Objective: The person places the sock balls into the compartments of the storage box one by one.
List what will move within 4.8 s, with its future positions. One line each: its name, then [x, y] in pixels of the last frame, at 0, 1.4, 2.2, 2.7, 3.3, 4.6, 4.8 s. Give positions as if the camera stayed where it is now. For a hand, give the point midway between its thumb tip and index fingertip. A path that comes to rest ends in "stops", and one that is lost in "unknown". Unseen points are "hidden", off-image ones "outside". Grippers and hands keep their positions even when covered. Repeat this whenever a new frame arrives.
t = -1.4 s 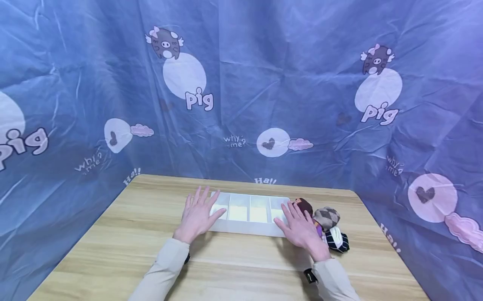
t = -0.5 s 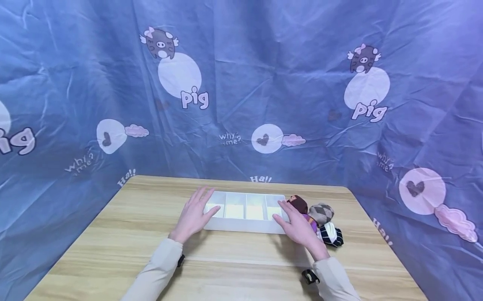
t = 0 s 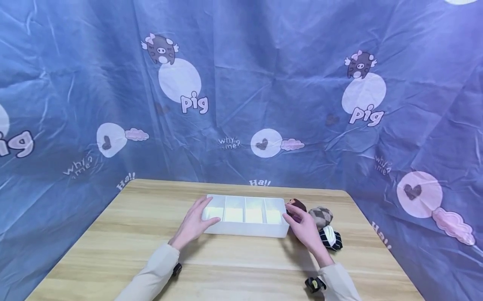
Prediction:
black and white striped sock ball: [331, 238] [331, 238] [329, 238] [329, 242] [329, 237] [287, 211] [283, 209]
right hand: [290, 211] [336, 218] [334, 233] [333, 240] [336, 232] [296, 208] [291, 207]

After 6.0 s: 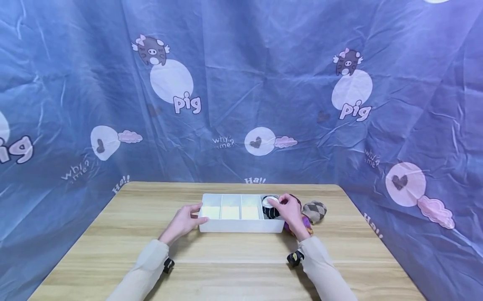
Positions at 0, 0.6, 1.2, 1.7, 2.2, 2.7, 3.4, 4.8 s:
purple sock ball with orange stripes: [302, 226] [302, 226] [302, 226] [302, 226] [298, 227] [297, 230] [294, 233] [292, 216]
right hand: [279, 203] [284, 199] [300, 201] [302, 210] [301, 219] [299, 224] [298, 228] [298, 212]

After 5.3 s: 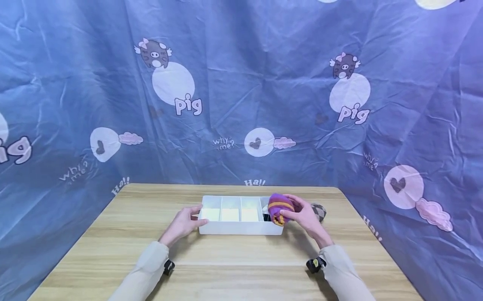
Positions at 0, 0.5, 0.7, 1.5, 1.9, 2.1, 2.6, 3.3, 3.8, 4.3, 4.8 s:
purple sock ball with orange stripes: [281, 208] [266, 204] [260, 202] [252, 202] [253, 204] [253, 204] [253, 207] [253, 212] stops
right hand: [287, 206] [272, 200] [266, 198] [255, 197] [256, 200] [256, 200] [255, 202] [256, 206] [258, 204] [269, 202] [288, 200]

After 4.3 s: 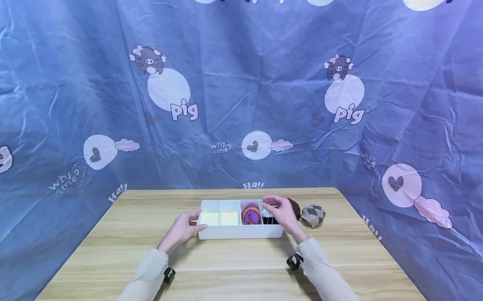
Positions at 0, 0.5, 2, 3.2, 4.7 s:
gray argyle sock ball: [313, 216] [313, 216] [311, 216] [313, 216] [300, 204]
right hand: [268, 204] [286, 201] [320, 205] [316, 212] [306, 201]

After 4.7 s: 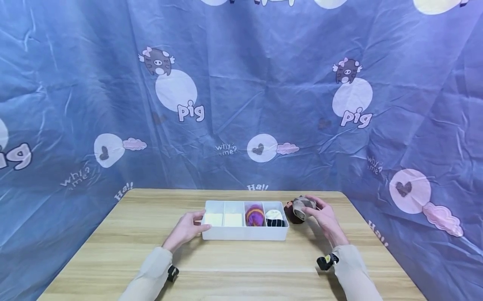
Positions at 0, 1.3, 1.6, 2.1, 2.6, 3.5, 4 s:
gray argyle sock ball: [304, 207] [276, 206] [267, 204] [252, 203] [239, 207] [237, 213] [236, 218]
right hand: [310, 204] [280, 202] [271, 201] [255, 200] [240, 205] [236, 212] [240, 209]

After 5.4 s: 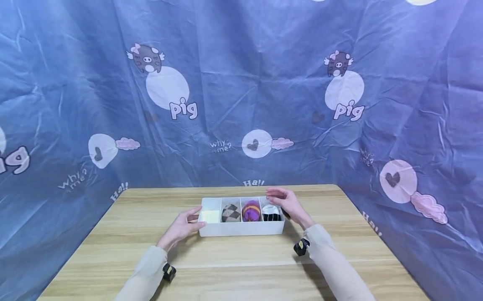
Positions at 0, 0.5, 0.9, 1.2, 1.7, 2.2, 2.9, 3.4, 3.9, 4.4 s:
dark brown sock ball: [288, 212] [288, 212] [288, 212] [288, 212] [288, 206] [288, 207] [289, 205] [284, 196] [268, 198] [252, 199]
right hand: [274, 196] [287, 195] [293, 196] [295, 197] [291, 201] [292, 204] [297, 201] [293, 190] [276, 190] [258, 191]

